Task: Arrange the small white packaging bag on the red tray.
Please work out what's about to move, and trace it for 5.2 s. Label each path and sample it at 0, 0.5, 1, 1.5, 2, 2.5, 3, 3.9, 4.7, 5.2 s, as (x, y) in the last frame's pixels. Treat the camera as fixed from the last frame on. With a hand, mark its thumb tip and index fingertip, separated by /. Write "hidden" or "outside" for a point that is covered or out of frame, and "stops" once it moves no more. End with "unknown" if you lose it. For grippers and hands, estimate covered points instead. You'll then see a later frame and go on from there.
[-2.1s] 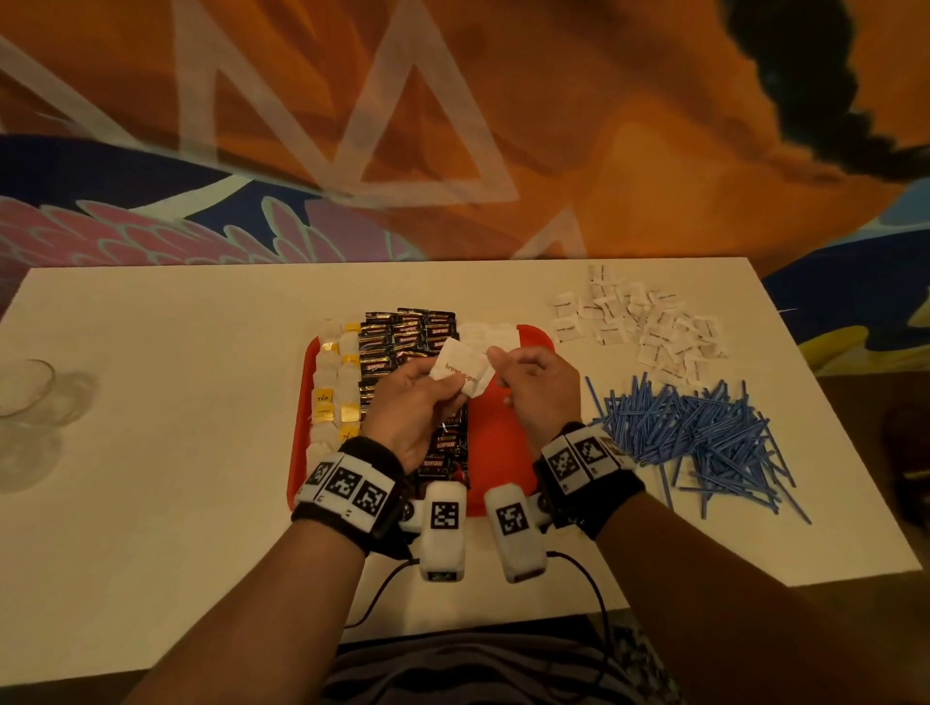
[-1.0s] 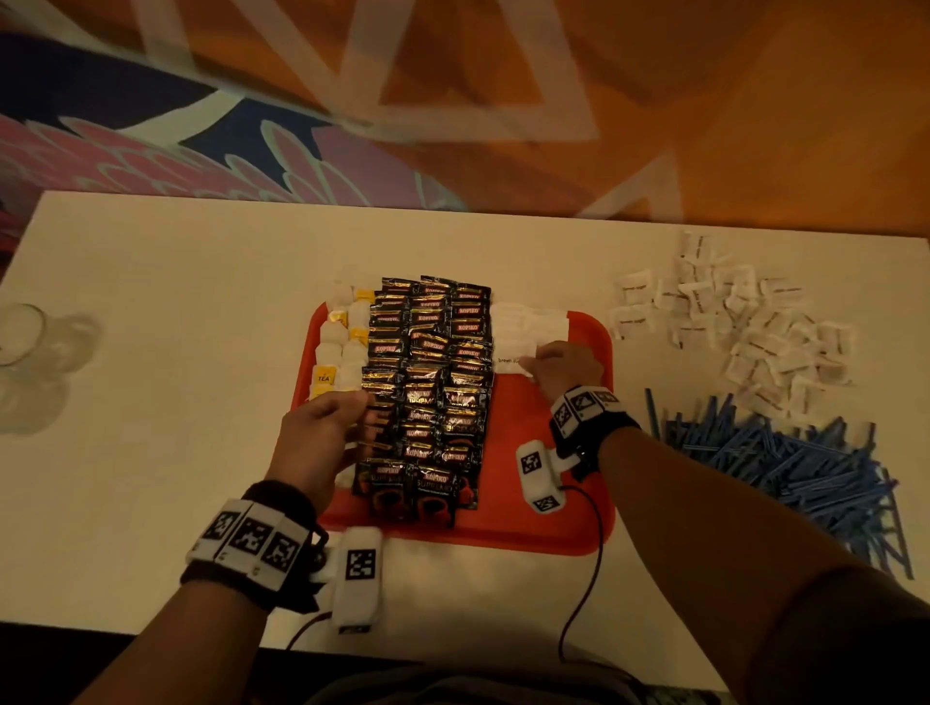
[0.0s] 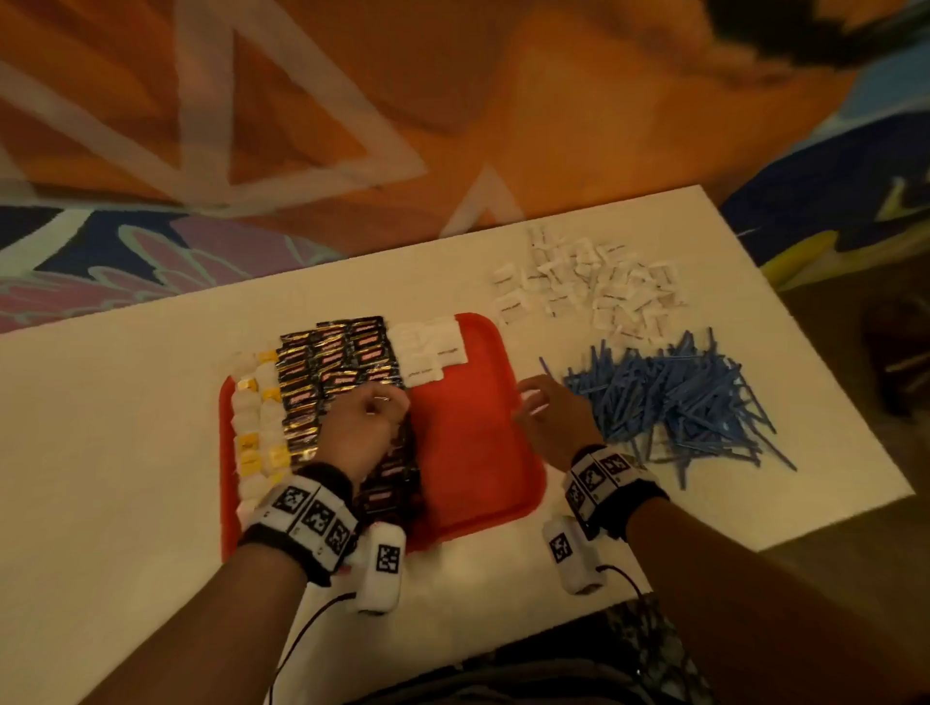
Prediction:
bunch of white sugar packets: (622, 295) (599, 290) (589, 286) (559, 296) (486, 363) (390, 363) (401, 369) (388, 419) (356, 475) (354, 477)
small white sugar packet: hidden hidden hidden hidden hidden hidden hidden (423, 366) (443, 360) (446, 363)
left hand: (401, 396)/(410, 399) (630, 338)/(622, 298) (612, 311)/(615, 296) (571, 290)/(576, 276) (501, 288)/(527, 310) (364, 346)/(374, 342) (366, 308)/(420, 331) (408, 367)/(412, 377) (365, 428)/(369, 431) (361, 430)/(365, 430)
right hand: (521, 411)/(514, 393) (676, 422)/(671, 416) (707, 411)/(708, 396) (658, 328)/(661, 319) (508, 366)/(507, 335) (392, 388)/(422, 384) (378, 389)/(407, 380) (430, 353)/(440, 349) (447, 356)/(456, 350) (455, 361)/(465, 351)

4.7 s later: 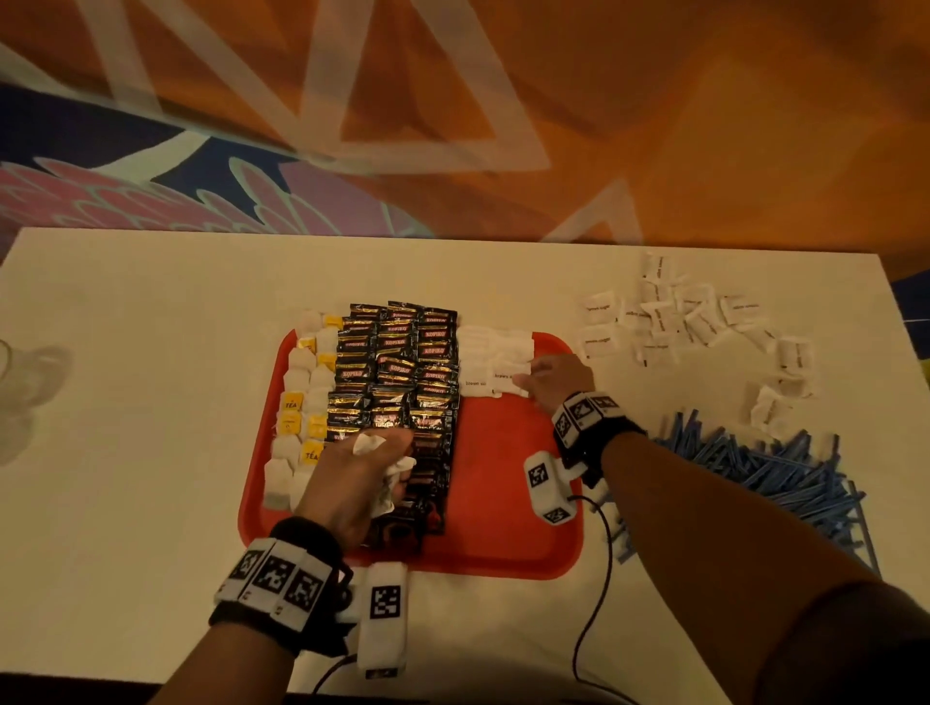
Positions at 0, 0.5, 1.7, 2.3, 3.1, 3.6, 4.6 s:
bunch of white sugar packets: (385, 471) (382, 472) (453, 450) (453, 461) (432, 454) (379, 470) (363, 483)
small white sugar packet: hidden hidden (504, 421) (489, 435) (469, 415) (500, 407) (479, 393)
left hand: (407, 434)/(410, 436) (403, 435)/(407, 435) (479, 398)/(484, 395) (487, 427)/(487, 419) (440, 391)/(451, 407) (378, 412)/(392, 427) (355, 430)/(374, 447)
right hand: (514, 374)/(525, 370) (521, 381)/(535, 374) (491, 399)/(505, 389) (499, 404)/(499, 411) (480, 421)/(490, 416) (506, 408)/(511, 405) (492, 396)/(510, 401)

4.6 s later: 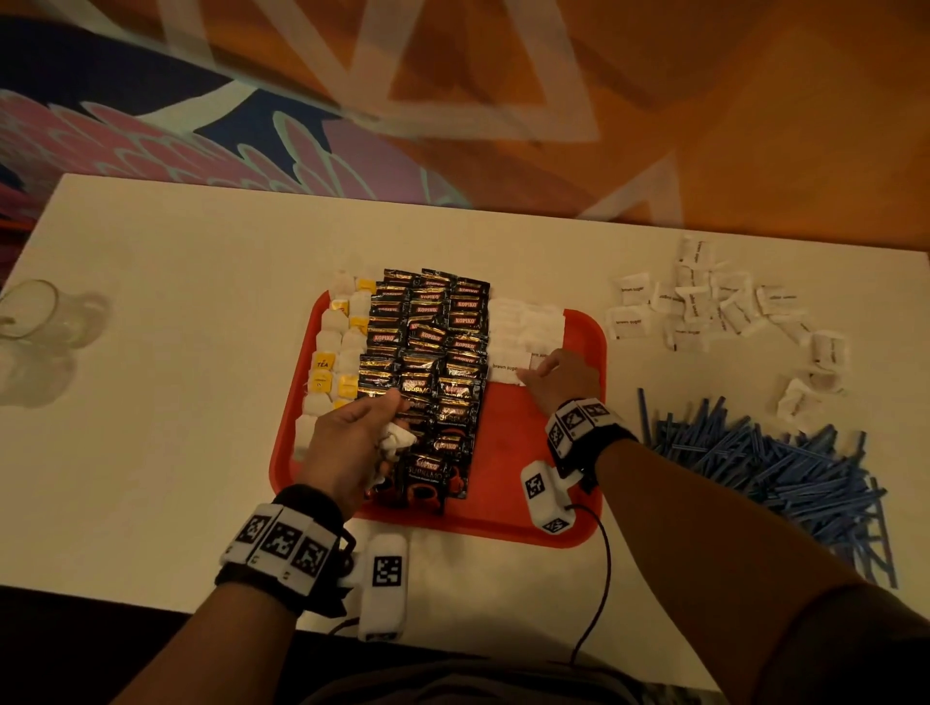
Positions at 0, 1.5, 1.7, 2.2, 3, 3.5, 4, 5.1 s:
bunch of white sugar packets: (395, 442) (487, 463) (477, 465) (481, 458) (403, 425) (397, 416) (437, 427) (475, 449)
small white sugar packet: hidden (523, 430) (528, 416) (522, 413) (536, 366) (540, 366) hidden hidden
left hand: (391, 390)/(407, 409) (516, 409)/(520, 405) (504, 401)/(510, 407) (506, 408)/(508, 402) (431, 403)/(440, 399) (425, 394)/(433, 395) (448, 379)/(465, 384) (514, 383)/(513, 378)
right hand: (520, 369)/(538, 375) (530, 426)/(537, 410) (551, 380)/(557, 397) (538, 388)/(526, 397) (539, 365)/(546, 369) (535, 368)/(549, 357) (487, 382)/(493, 366) (530, 393)/(545, 382)

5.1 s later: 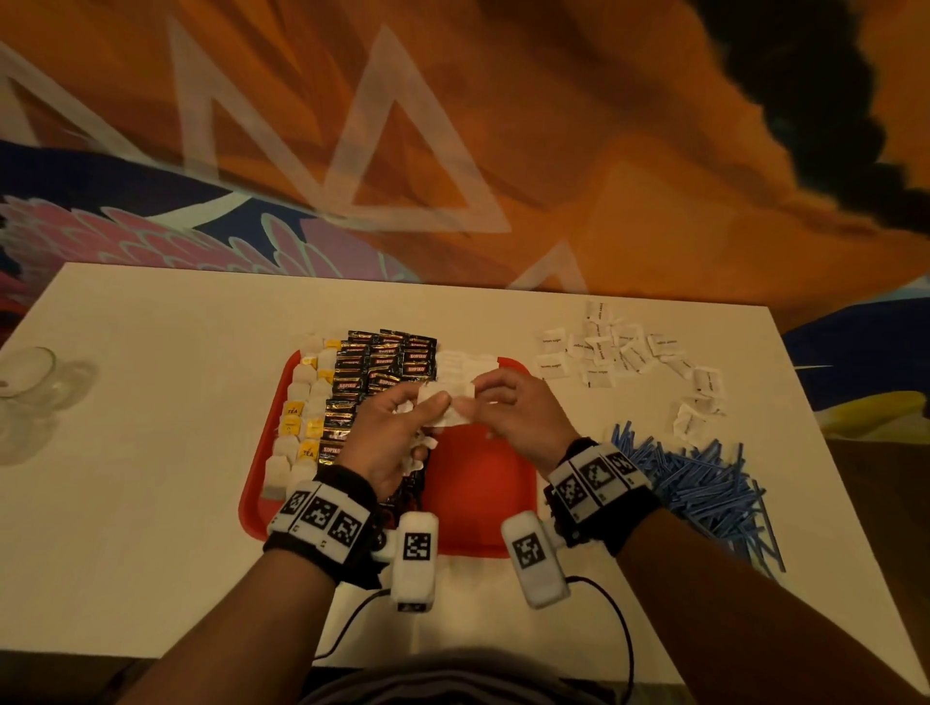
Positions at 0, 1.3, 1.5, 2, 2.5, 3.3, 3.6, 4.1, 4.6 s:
bunch of white sugar packets: (417, 449) (419, 439) (417, 431) (370, 457) (388, 454) (420, 448) (439, 456) (429, 463) (429, 475)
small white sugar packet: (448, 403) (451, 401) (445, 402) (470, 422) (451, 414) hidden hidden hidden hidden
small white sugar packet: hidden hidden hidden hidden hidden hidden hidden (467, 407) (480, 433)
left hand: (444, 395)/(445, 394) (436, 382)/(441, 392) (428, 380)/(433, 390) (382, 409)/(387, 417) (355, 418)/(360, 426) (416, 377)/(453, 411) (462, 404)/(472, 405) (457, 398)/(462, 405) (472, 413)/(475, 422)
right hand: (455, 400)/(467, 393) (465, 365)/(474, 383) (448, 405)/(454, 404) (483, 422)/(488, 419) (461, 416)/(467, 418) (427, 429)/(433, 422) (460, 410)/(461, 420) (479, 400)/(492, 393) (476, 390)/(475, 401)

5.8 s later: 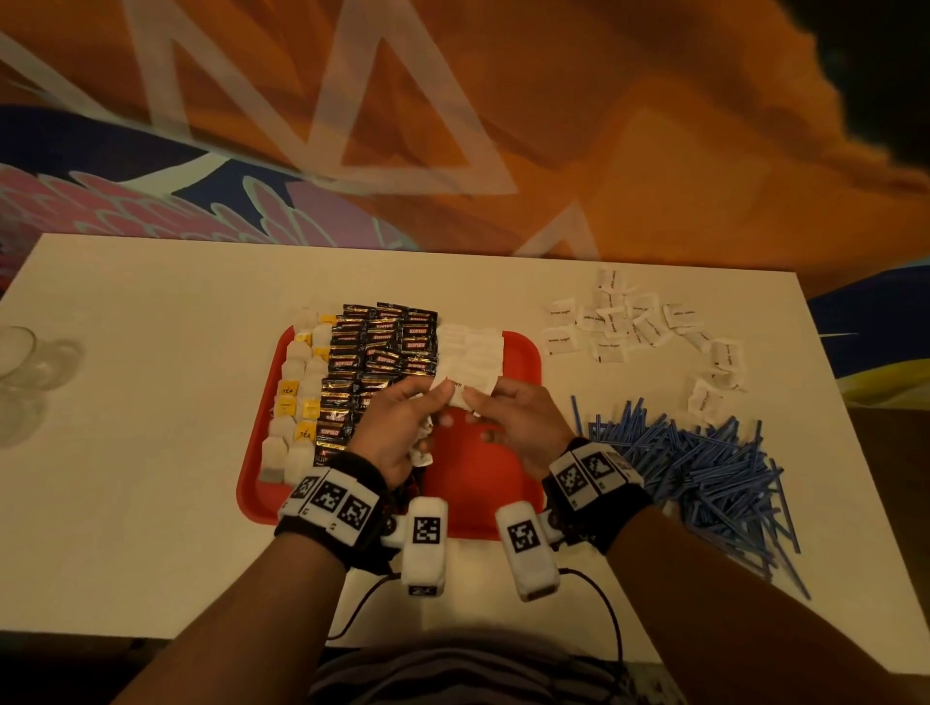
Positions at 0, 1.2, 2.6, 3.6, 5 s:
bunch of white sugar packets: (421, 449) (367, 450) (438, 420) hidden (370, 465)
small white sugar packet: hidden hidden (484, 395) (489, 391) (469, 409)
left hand: (449, 381)/(453, 387) (369, 399)/(382, 422) (446, 352)/(468, 366) (484, 376)/(489, 387) (386, 418)/(394, 415)
right hand: (464, 390)/(462, 388) (489, 391)/(503, 381) (502, 373)/(504, 369) (506, 341)/(507, 367) (469, 412)/(480, 420)

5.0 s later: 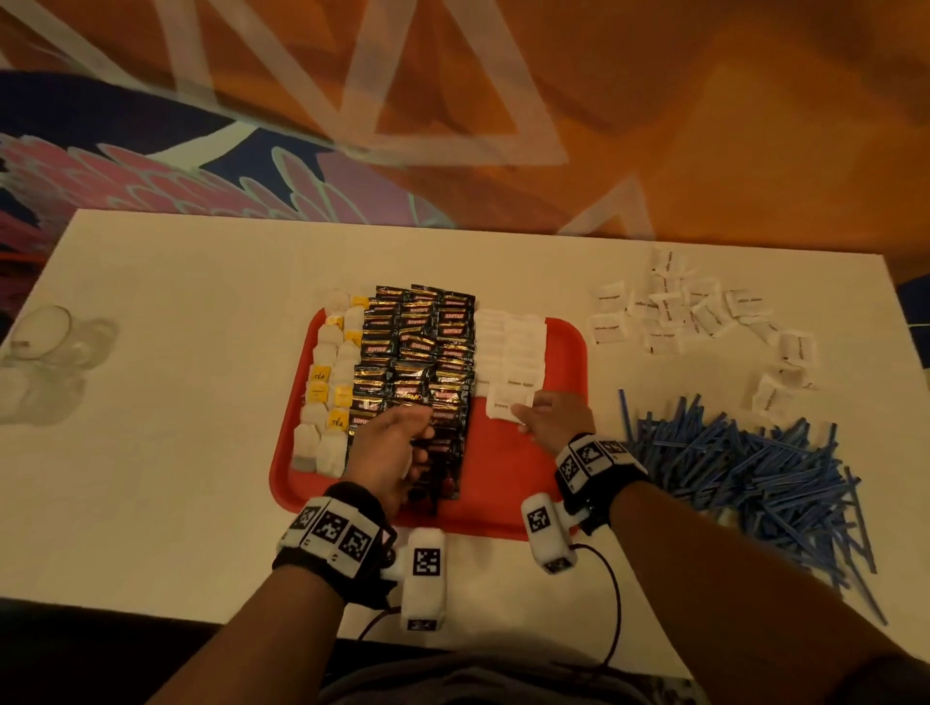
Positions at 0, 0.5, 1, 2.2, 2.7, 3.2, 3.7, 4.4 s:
bunch of white sugar packets: (407, 461) (404, 448) (402, 436) (494, 444) (509, 424) (501, 416) hidden hidden
small white sugar packet: (509, 401) (492, 390) (491, 389) hidden hidden hidden hidden (488, 390)
small white sugar packet: hidden hidden hidden (535, 400) (541, 390) (524, 386) (515, 403) (519, 392)
left hand: (423, 411)/(432, 408) (385, 419)/(393, 411) (407, 389)/(428, 402) (516, 370)/(533, 384) (542, 388)/(539, 376) (495, 363)/(500, 358) (503, 395)/(509, 380) (433, 418)/(441, 395)
right hand: (509, 405)/(520, 413) (492, 387)/(505, 394) (498, 388)/(514, 392) (549, 376)/(552, 380) (542, 378)/(549, 375) (526, 408)/(535, 389) (528, 387)/(528, 396) (527, 393)/(536, 387)

